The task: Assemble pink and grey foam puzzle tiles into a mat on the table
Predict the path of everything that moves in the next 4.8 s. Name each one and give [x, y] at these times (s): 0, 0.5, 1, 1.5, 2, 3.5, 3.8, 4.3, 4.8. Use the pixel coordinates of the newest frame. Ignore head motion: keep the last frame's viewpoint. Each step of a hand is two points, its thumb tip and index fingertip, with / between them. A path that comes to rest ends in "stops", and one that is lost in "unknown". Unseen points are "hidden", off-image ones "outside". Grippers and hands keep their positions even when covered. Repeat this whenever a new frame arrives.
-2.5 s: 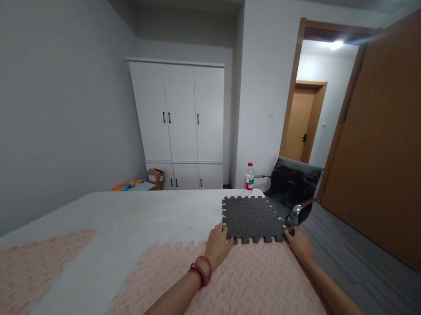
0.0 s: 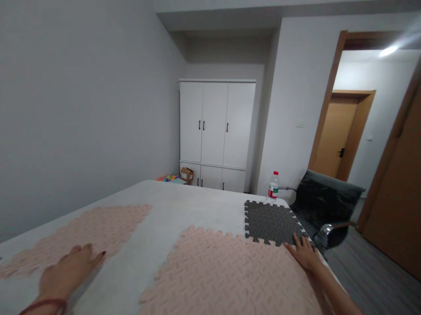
pink foam puzzle tile: hidden hidden [172, 185] [229, 217] [223, 213] [224, 211] [225, 211] [224, 213] [225, 208]
right hand: [287, 243]/[297, 234] [282, 239]/[289, 230] [272, 239]/[277, 228] [271, 237]/[275, 227] [244, 231]/[246, 220] [244, 229]/[246, 219] [244, 231]/[246, 221] [299, 241]/[300, 232] [298, 239]/[302, 231]

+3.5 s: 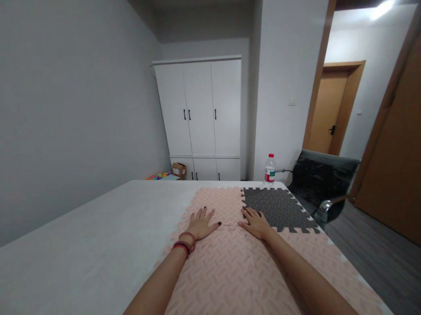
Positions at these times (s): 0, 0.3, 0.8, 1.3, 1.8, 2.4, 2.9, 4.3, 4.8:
pink foam puzzle tile: [303, 270] [303, 270] [303, 270] [303, 270] [303, 270] [303, 270] [303, 270] [303, 270] [312, 284]
left hand: [219, 223]/[214, 210] [222, 226]/[215, 210] [232, 229]/[216, 209] [243, 201]/[242, 194] [246, 196]/[245, 190] [245, 208]/[246, 200] [236, 214]/[236, 206] [192, 287]/[199, 259] unknown
right hand: [241, 222]/[242, 210] [241, 223]/[243, 212] [301, 225]/[301, 215] [300, 223]/[304, 213] [298, 221]/[303, 212] [300, 221]/[303, 212] [302, 222]/[303, 213] unknown

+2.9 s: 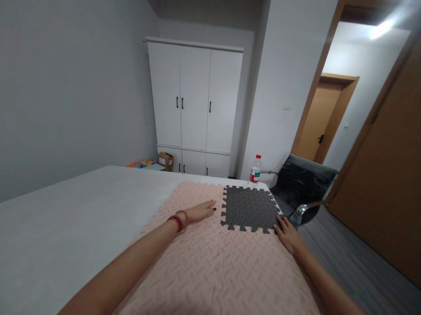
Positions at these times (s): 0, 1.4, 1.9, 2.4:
pink foam puzzle tile: [263, 273] [263, 273] [275, 287] [280, 289]
left hand: [213, 214]/[215, 204] [150, 288]/[165, 258] unknown

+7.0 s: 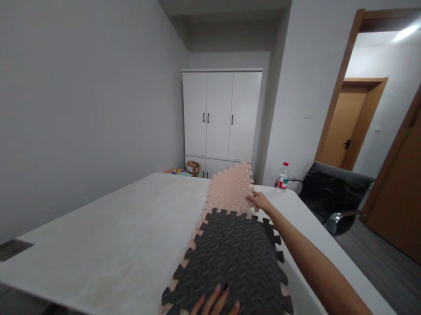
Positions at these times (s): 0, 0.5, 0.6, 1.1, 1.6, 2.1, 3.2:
grey foam puzzle tile: hidden [237, 272] [240, 291] outside [198, 296] [162, 227] [115, 237]
pink foam puzzle tile: [230, 188] [216, 171] [236, 195] [241, 267] [223, 254] [119, 229] [316, 289]
pink foam puzzle tile: [172, 285] [172, 285] [172, 285] outside [189, 313] [87, 274] [105, 274]
pink foam puzzle tile: [166, 306] [166, 306] [166, 306] outside outside [77, 278] [86, 283]
right hand: [245, 196]/[247, 200] [258, 205]/[254, 200] [283, 222]/[277, 205] outside/[376, 299] outside outside outside

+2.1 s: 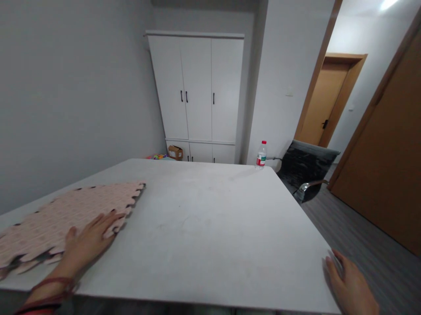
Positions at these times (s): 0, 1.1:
grey foam puzzle tile: [128, 210] [43, 223]
pink foam puzzle tile: [72, 217] [267, 242]
pink foam puzzle tile: [23, 269] [3, 272]
left hand: [114, 229]/[123, 215] [224, 293]/[248, 291]
right hand: [328, 261]/[331, 253] [353, 277]/[347, 265]

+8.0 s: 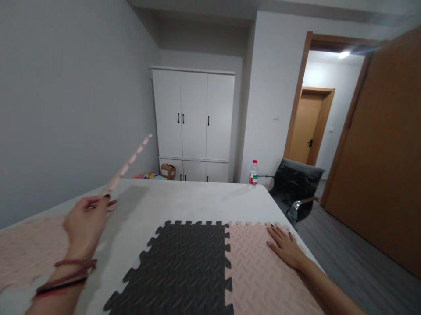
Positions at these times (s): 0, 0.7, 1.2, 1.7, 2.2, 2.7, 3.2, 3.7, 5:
pink foam puzzle tile: [122, 172] [254, 205] [251, 205] stops
pink foam puzzle tile: [33, 249] [33, 249] [33, 249] [33, 249] [33, 249] [33, 249] hidden hidden [195, 201]
left hand: [124, 195]/[123, 195] [235, 219]/[232, 215] [236, 219]/[231, 215] [235, 221]/[231, 213] [239, 224]/[249, 221] [253, 234]/[252, 228] unknown
right hand: [270, 242]/[268, 228] [282, 217]/[283, 213] [279, 218]/[281, 220] [273, 218]/[279, 218] [266, 220]/[274, 214] stops

